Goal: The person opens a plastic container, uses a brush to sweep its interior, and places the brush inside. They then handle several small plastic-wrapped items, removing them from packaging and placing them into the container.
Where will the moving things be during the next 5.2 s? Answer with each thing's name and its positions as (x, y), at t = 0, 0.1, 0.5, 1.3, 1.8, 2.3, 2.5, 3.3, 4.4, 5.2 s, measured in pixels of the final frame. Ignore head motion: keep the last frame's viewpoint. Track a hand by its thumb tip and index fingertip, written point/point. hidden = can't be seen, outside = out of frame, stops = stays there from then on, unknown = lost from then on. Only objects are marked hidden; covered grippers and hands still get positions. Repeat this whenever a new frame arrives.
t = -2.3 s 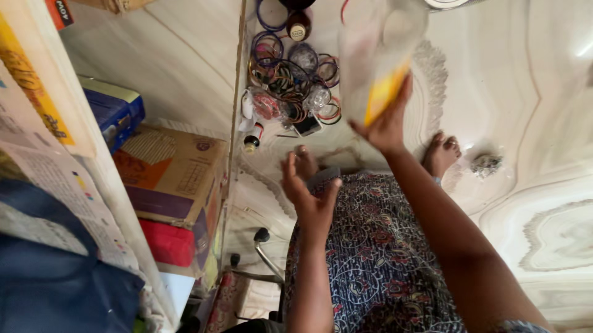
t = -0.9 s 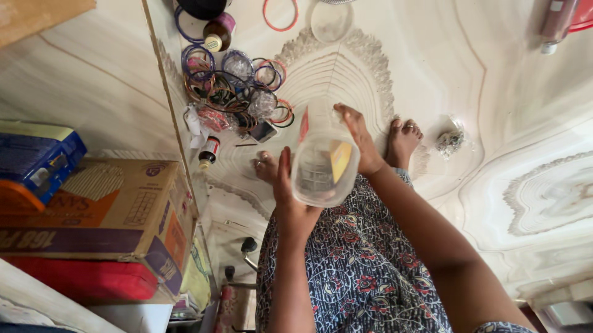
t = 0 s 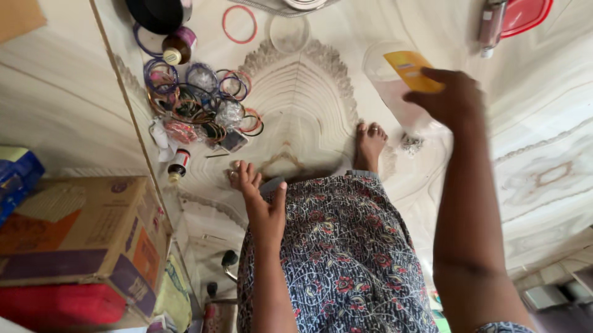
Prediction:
clear plastic container with red and yellow labels: (406, 85) (399, 97) (362, 121) (268, 182) (278, 248) outside hidden hidden hidden hidden
left hand: (283, 183)/(241, 162) (286, 186)/(247, 164) (292, 194)/(259, 171) (289, 210)/(235, 197) (287, 260)/(225, 276) outside unknown
right hand: (400, 105)/(421, 73) (403, 101)/(424, 73) (358, 158)/(380, 125) (381, 198)/(386, 180) (358, 245)/(360, 221) unknown

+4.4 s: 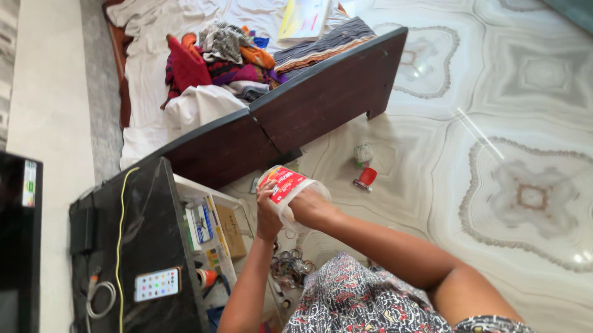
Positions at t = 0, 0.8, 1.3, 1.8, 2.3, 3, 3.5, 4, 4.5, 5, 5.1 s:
clear plastic container with red and yellow labels: (289, 191) (312, 172) (322, 158) (327, 157) (314, 154) (378, 165) (384, 170) (352, 176) (280, 191) (277, 191) (282, 190)
paintbrush with red handle: hidden hidden hidden hidden (451, 165) (439, 177) (435, 182) (410, 178) (377, 171) (318, 196) (293, 192)
left hand: (290, 202)/(272, 192) (312, 180)/(299, 162) (319, 163)/(313, 149) (319, 163)/(325, 145) (307, 160)/(326, 138) (359, 177)/(348, 144) (333, 173)/(320, 147) (365, 191)/(318, 159) (251, 191)/(268, 178) (243, 194)/(261, 176) (248, 192)/(265, 176)
right hand: (292, 209)/(288, 202) (313, 183)/(311, 178) (327, 179)/(328, 173) (349, 179)/(346, 169) (443, 200)/(445, 187) (409, 181)/(412, 183) (409, 192)/(412, 192) (390, 196)/(391, 197) (408, 197)/(410, 187) (359, 218)/(354, 205) (319, 210)/(317, 198)

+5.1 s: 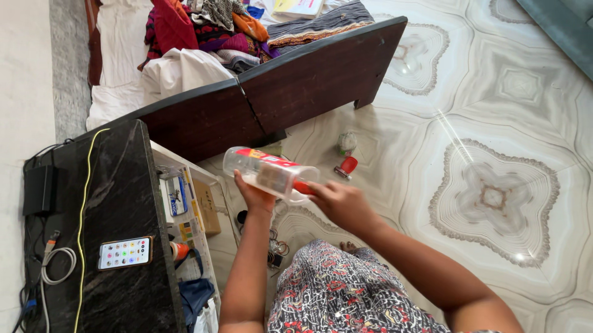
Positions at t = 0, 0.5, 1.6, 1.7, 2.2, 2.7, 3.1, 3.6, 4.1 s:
clear plastic container with red and yellow labels: (271, 173) (256, 164) (250, 165) (265, 162) (266, 154) (263, 146) (271, 143) (279, 145) (270, 144)
paintbrush with red handle: (293, 183) (293, 180) (320, 181) (296, 175) (286, 163) (354, 175) (338, 169) (307, 161) (326, 162)
left hand: (235, 171)/(254, 157) (228, 162)/(230, 156) (220, 166)/(238, 157) (238, 163)/(243, 157) (240, 153)/(250, 144) (251, 144)/(219, 143) (255, 136)/(237, 137) (260, 134)/(255, 136) (251, 131)/(240, 142)
right hand: (309, 200)/(309, 187) (334, 201)/(319, 191) (350, 202)/(343, 189) (326, 194)/(320, 180) (316, 186)/(317, 175) (387, 198)/(375, 182) (365, 199)/(360, 181) (330, 182)/(334, 176) (354, 197)/(348, 186)

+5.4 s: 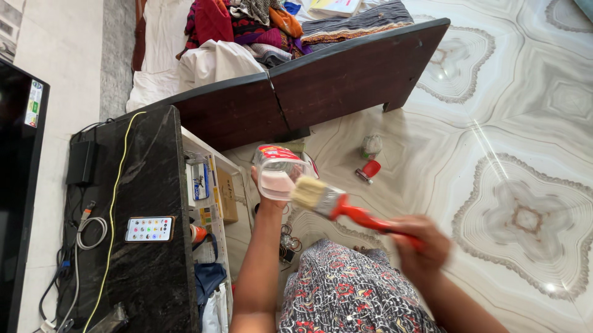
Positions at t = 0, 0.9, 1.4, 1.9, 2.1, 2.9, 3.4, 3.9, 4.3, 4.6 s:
clear plastic container with red and yellow labels: (278, 171) (293, 167) (294, 164) (298, 161) (299, 160) (308, 162) (307, 160) (306, 162) (306, 164) (306, 167)
paintbrush with red handle: (339, 205) (315, 177) (306, 167) (310, 169) hidden hidden hidden hidden (341, 181) (328, 196)
left hand: (251, 167)/(280, 152) (266, 165)/(290, 154) (265, 154)/(296, 142) (270, 150)/(299, 143) (272, 148)/(300, 140) (280, 144)/(308, 141) (281, 144)/(308, 141) (278, 145)/(301, 139) (274, 147)/(301, 142) (273, 155)/(294, 149)
right hand: (393, 227)/(394, 223) (286, 183)/(280, 172) (309, 186)/(309, 165) (313, 188)/(316, 176) (312, 183)/(311, 166) (317, 189)/(315, 175) (320, 188)/(317, 177) (323, 182)/(324, 174) (364, 216)/(355, 196) (362, 218)/(347, 205)

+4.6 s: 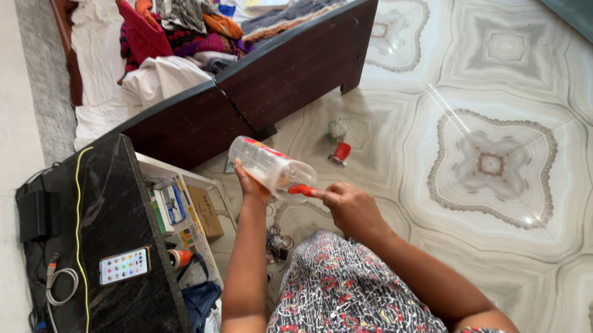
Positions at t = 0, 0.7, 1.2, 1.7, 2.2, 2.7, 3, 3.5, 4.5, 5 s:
clear plastic container with red and yellow labels: (271, 166) (263, 190) (315, 211) (323, 200) (326, 246) (317, 248) (305, 246) (260, 205) (212, 247) (212, 247)
paintbrush with red handle: (291, 189) (380, 163) (385, 215) (381, 215) (382, 215) (350, 195) (322, 198) stops
left hand: (235, 163)/(256, 152) (276, 200)/(238, 201) (331, 232)/(298, 236) (337, 222)/(312, 216) (323, 270)/(323, 273) (322, 293)/(330, 280) (324, 295)/(330, 279) (329, 290)/(339, 295) (324, 277)/(337, 268) (319, 274)/(330, 266)
right hand: (329, 202)/(312, 193) (402, 179)/(401, 170) (396, 244)/(396, 238) (402, 251)/(402, 246) (399, 251)/(402, 246) (373, 210)/(367, 199) (347, 254)/(331, 232) (338, 220)/(339, 214) (328, 263)/(322, 253) (344, 254)/(343, 241)

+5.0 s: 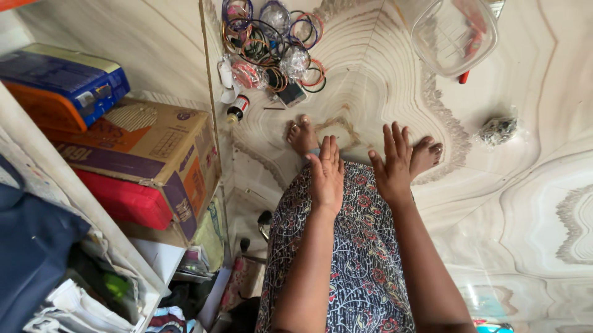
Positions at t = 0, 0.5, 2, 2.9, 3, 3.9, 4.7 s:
clear plastic container with red and yellow labels: (448, 32) (448, 32) (448, 32) (448, 32) (448, 32) (448, 32) (367, 74)
smartphone with lit screen: hidden hidden outside (141, 176) (147, 176) (144, 192) hidden
left hand: (307, 156)/(327, 135) (321, 154)/(325, 127) (85, 297)/(83, 236) (190, 251)/(205, 218) (201, 250)/(216, 222) (256, 184)/(255, 168) (327, 168)/(309, 145)
right hand: (371, 152)/(387, 126) (390, 149)/(407, 124) unknown

